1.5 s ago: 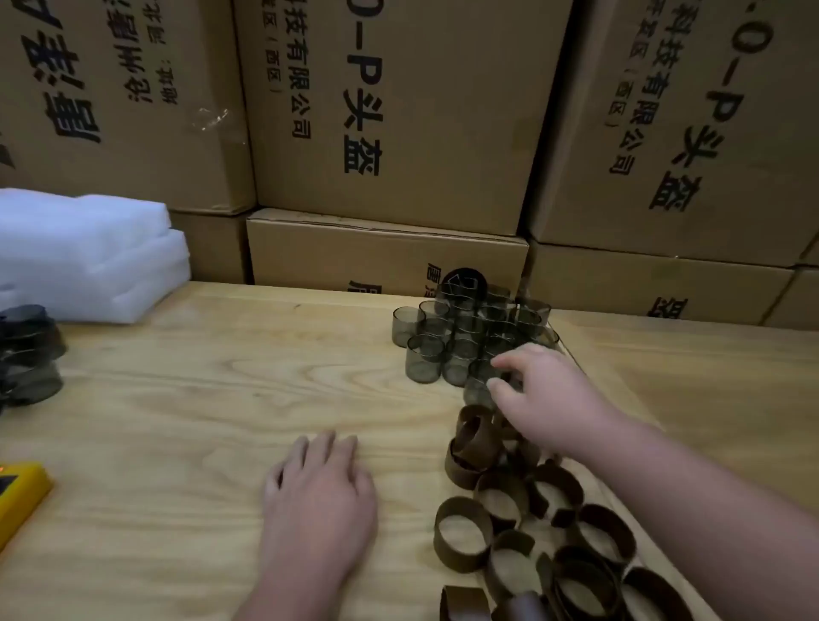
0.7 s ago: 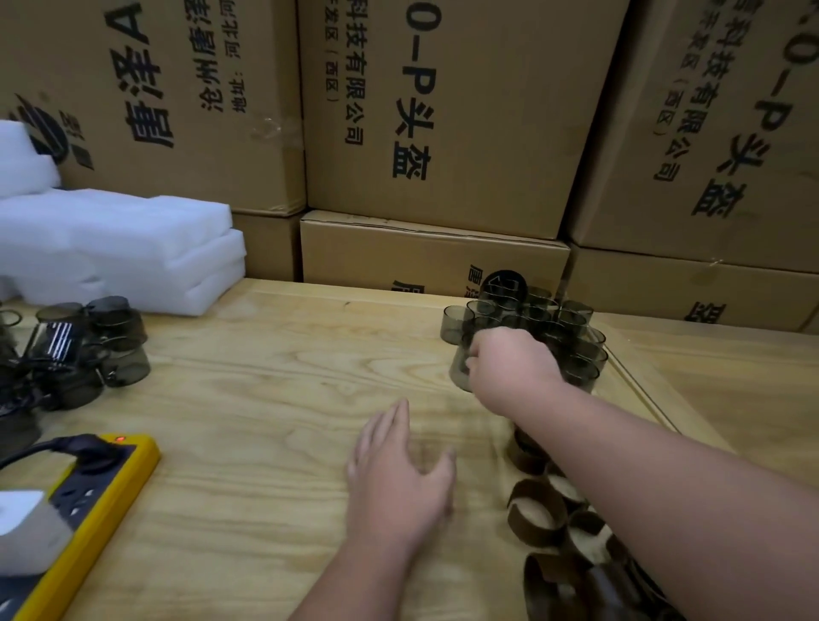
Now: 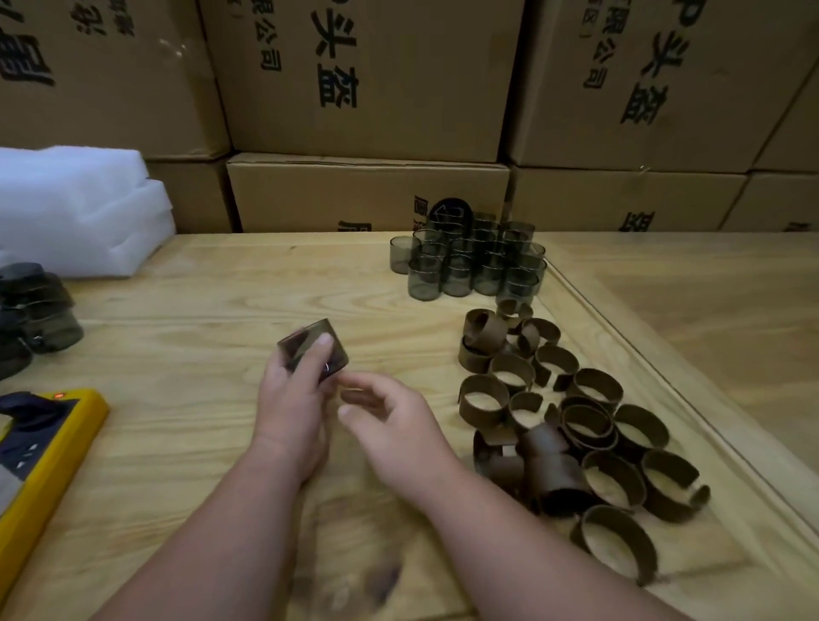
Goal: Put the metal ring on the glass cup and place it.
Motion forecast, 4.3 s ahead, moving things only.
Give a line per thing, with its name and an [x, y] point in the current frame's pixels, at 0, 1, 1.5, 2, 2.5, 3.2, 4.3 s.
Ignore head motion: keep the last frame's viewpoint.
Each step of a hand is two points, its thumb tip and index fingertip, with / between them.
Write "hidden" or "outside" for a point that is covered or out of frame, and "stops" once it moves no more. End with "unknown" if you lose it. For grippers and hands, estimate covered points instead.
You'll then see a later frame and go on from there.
smoky gray glass cup: [314, 351] [325, 304] [337, 290] [332, 307] [330, 308] [341, 310] [346, 309]
left hand: [325, 340]/[318, 333] [313, 317]/[343, 301] [326, 302]/[327, 286] [319, 285]/[319, 282] [310, 276]/[315, 289] [290, 300]/[321, 292] [319, 298]/[336, 297]
right hand: [344, 408]/[332, 378] [317, 328]/[336, 293] [346, 284]/[361, 286] [338, 293]/[348, 299] [338, 297]/[338, 299] [324, 313]/[352, 288] [372, 283]/[346, 308]

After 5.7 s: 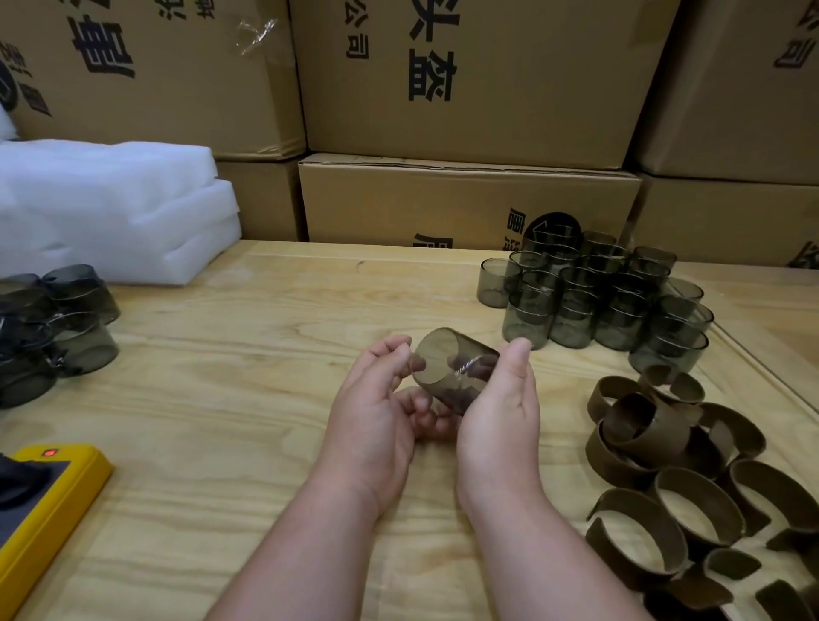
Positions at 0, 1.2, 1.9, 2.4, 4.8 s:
smoky gray glass cup: [457, 369] [419, 380] [413, 349] [448, 379] hidden
left hand: [410, 351]/[413, 344] [384, 324]/[427, 348] [371, 328]/[425, 329] [424, 341]/[424, 328] [693, 476]/[710, 448]
right hand: [522, 336]/[467, 348] [421, 349]/[442, 368] [448, 348]/[442, 338] [430, 361]/[439, 363] unknown

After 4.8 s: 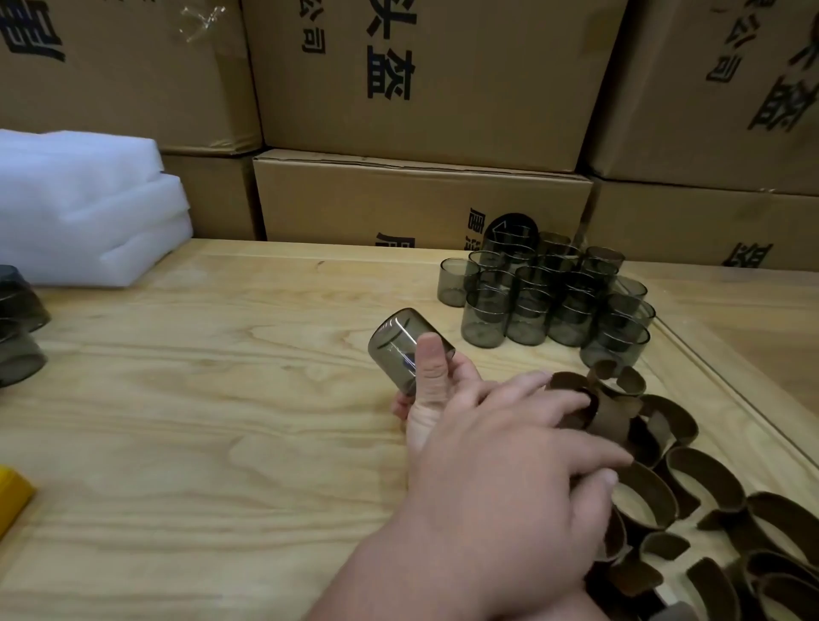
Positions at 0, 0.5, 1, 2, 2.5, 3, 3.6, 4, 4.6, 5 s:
smoky gray glass cup: hidden [415, 349] [424, 347] [395, 399] stops
brown open metal ring: [599, 416] [590, 417] [320, 350] [352, 365] [330, 343] [367, 343] [356, 347] [370, 347] [376, 358] [379, 353]
left hand: [626, 466]/[644, 438] [620, 458]/[618, 422] [326, 361]/[331, 332] [363, 392]/[369, 348] [319, 347]/[317, 322] [356, 360]/[343, 313] [346, 359]/[340, 315] [373, 359]/[350, 320] [384, 372]/[352, 335] [393, 371]/[353, 333]

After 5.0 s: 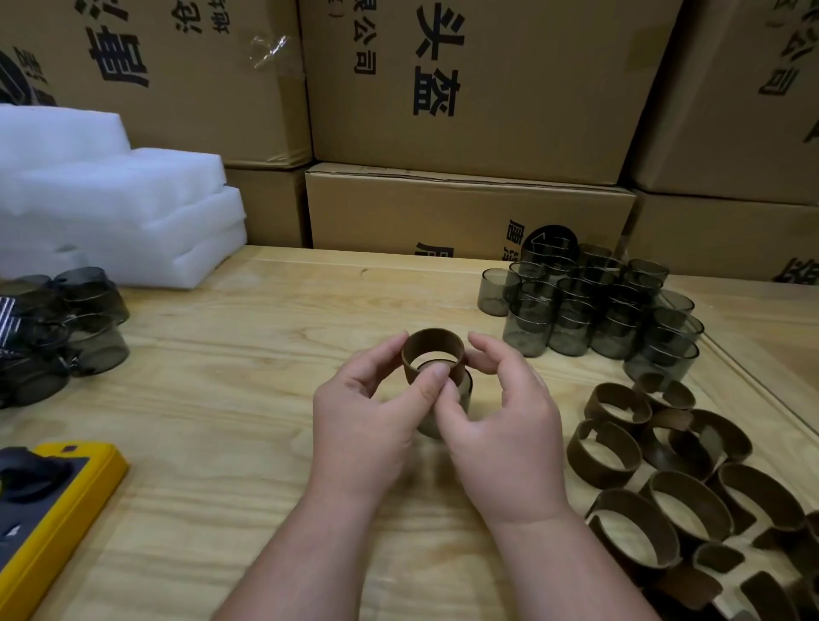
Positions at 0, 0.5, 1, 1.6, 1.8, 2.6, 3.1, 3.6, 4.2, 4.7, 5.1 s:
smoky gray glass cup: [443, 402] [443, 402] [442, 404] [449, 360] [445, 360] [433, 367] [438, 367] [441, 367] [448, 368] [428, 374] [423, 379]
brown open metal ring: [434, 357] [444, 373] [442, 381] [450, 362] [444, 361] [433, 367] [439, 367] [434, 358] [444, 364] [411, 367] [405, 372]
left hand: [449, 374]/[411, 338] [435, 398]/[425, 349] [436, 392]/[423, 353] [424, 375]/[420, 342] [413, 374]/[414, 350] [405, 383]/[396, 347] [418, 378]/[403, 345] [423, 385]/[408, 342] [426, 389]/[421, 343] [410, 380]/[402, 350] [408, 388]/[400, 360]
right hand: [437, 380]/[460, 330] [458, 396]/[458, 362] [470, 373]/[459, 362] [482, 360]/[478, 344] [482, 356]/[469, 346] [468, 353]/[449, 357] [472, 353]/[447, 360] [478, 345]/[443, 353] [447, 367]/[463, 346] [412, 387]/[433, 337] [411, 394]/[427, 344]

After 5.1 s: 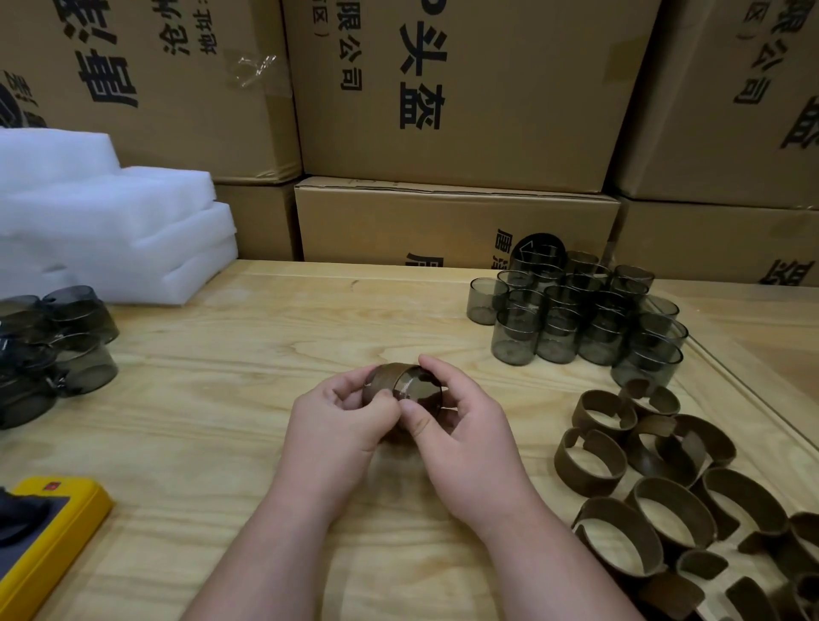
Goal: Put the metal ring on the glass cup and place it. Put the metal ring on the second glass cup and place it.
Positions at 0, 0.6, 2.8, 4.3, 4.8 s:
smoky gray glass cup: [407, 392] [396, 380] [347, 335] stops
brown open metal ring: [389, 385] [398, 378] [346, 344] stops
brown open metal ring: [590, 461] [590, 461] [590, 461] [590, 461] [519, 421]
left hand: [393, 400]/[387, 373] [396, 391]/[387, 366] [508, 355]/[490, 340] [534, 397]/[555, 364] unknown
right hand: [398, 406]/[412, 356] [398, 411]/[408, 354] [510, 369]/[458, 352] unknown

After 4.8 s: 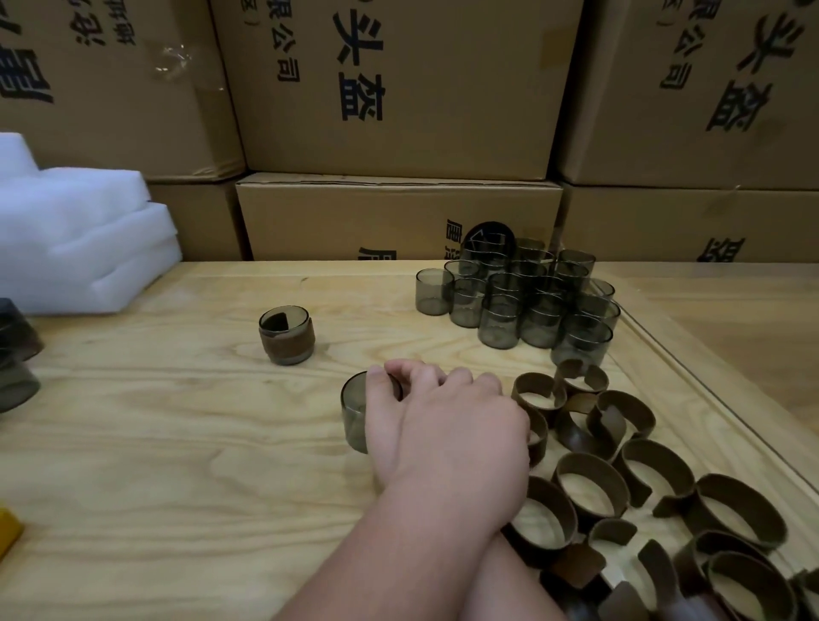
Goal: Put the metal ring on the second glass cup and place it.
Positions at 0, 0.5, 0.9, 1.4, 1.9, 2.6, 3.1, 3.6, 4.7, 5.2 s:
smoky gray glass cup: hidden [385, 388] [366, 392] [369, 384] [355, 363] [318, 381] [314, 382] [315, 379] [298, 382] [320, 389]
brown open metal ring: [441, 408] [334, 362] [234, 377] [289, 370] [281, 375] [247, 380] [248, 383] [252, 385] hidden [245, 389]

